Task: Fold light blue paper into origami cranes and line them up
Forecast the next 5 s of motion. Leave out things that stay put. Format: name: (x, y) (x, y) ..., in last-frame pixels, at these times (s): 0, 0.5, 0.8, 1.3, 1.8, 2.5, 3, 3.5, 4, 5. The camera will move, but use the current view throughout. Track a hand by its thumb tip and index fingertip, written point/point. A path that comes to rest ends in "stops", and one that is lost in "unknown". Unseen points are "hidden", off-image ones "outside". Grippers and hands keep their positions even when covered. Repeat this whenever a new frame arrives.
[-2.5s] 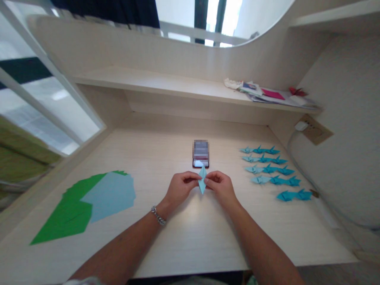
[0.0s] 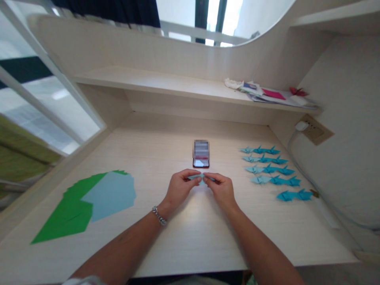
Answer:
light blue origami crane: (201, 178) (201, 180) (201, 181) (201, 185) (202, 187) (202, 188) (203, 188) (202, 187) stops
left hand: (202, 179)/(201, 174) (202, 180)/(202, 178) (202, 182)/(202, 180) (203, 184)/(202, 182) (203, 184)/(202, 182) (202, 184)/(202, 182) (203, 185)/(203, 184) (201, 185)/(203, 182) (203, 183)/(203, 182) (201, 182)/(199, 177)

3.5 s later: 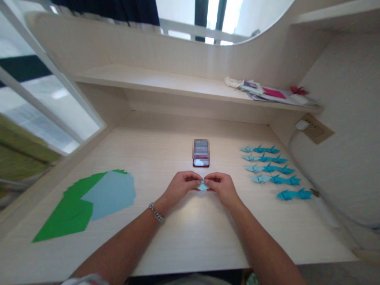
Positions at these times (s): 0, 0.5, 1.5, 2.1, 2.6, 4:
light blue origami crane: (202, 186) (202, 187) (201, 184) (203, 186) (199, 179) (202, 187)
left hand: (201, 184)/(203, 181) (203, 182)/(203, 181) (201, 181)/(199, 176) (202, 184)/(200, 179) (199, 177)/(198, 174) (201, 183)/(203, 182)

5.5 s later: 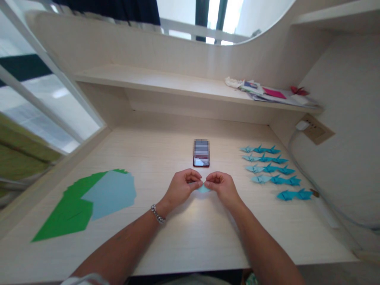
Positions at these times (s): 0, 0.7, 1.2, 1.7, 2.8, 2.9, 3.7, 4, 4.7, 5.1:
light blue origami crane: (203, 188) (203, 185) (202, 186) (203, 179) (201, 177) (201, 177) (202, 183) stops
left hand: (203, 183)/(201, 179) (202, 181)/(204, 173) (203, 181)/(199, 172) (203, 180)/(203, 179) (202, 179)/(202, 175) (201, 179)/(203, 175) (202, 183)/(203, 181) stops

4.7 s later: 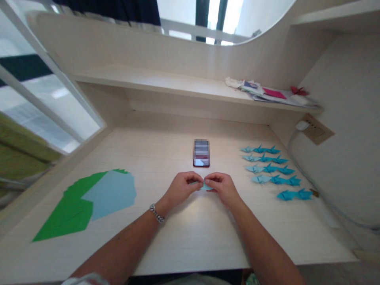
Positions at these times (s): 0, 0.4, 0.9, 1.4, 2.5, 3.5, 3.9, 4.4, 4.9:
light blue origami crane: (205, 186) (203, 185) (203, 186) (201, 185) (202, 177) (202, 182) stops
left hand: (202, 185)/(204, 184) (202, 185)/(203, 182) (203, 182)/(202, 180) (202, 183)/(199, 178) (200, 175)/(203, 172) (203, 181)/(203, 180) stops

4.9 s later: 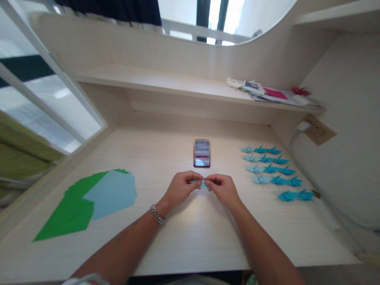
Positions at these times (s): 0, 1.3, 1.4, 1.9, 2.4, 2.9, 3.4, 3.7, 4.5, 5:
light blue origami crane: (203, 184) (204, 182) (203, 182) (203, 185) (204, 179) (206, 175) (205, 173) stops
left hand: (201, 183)/(204, 180) (201, 179)/(200, 178) (201, 179)/(200, 178) (203, 183)/(201, 180) (201, 177)/(201, 169) (204, 180)/(201, 175) (204, 179)/(202, 176) stops
right hand: (206, 183)/(204, 181) (208, 179)/(208, 174) (207, 181)/(208, 176) (204, 184)/(205, 181) (210, 179)/(207, 173) (211, 176)/(209, 179) (208, 176)/(206, 174) (208, 177)/(209, 174) (208, 177)/(208, 176) (208, 178)/(207, 177)

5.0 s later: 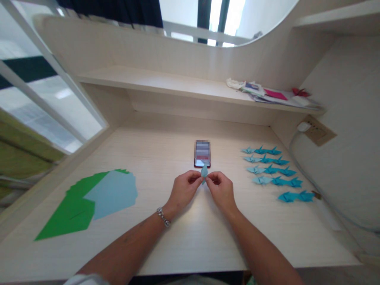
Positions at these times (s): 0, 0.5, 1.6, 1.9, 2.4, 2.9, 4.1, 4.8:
light blue origami crane: (204, 173) (205, 172) (209, 171) (208, 173) (206, 173) (204, 176) (205, 184) (206, 188)
left hand: (204, 179)/(205, 177) (204, 179)/(206, 177) (206, 182)/(210, 177) (205, 180)/(206, 176) (204, 180)/(206, 176) (203, 177)/(202, 171) (207, 183)/(202, 176) (209, 189)/(204, 179)

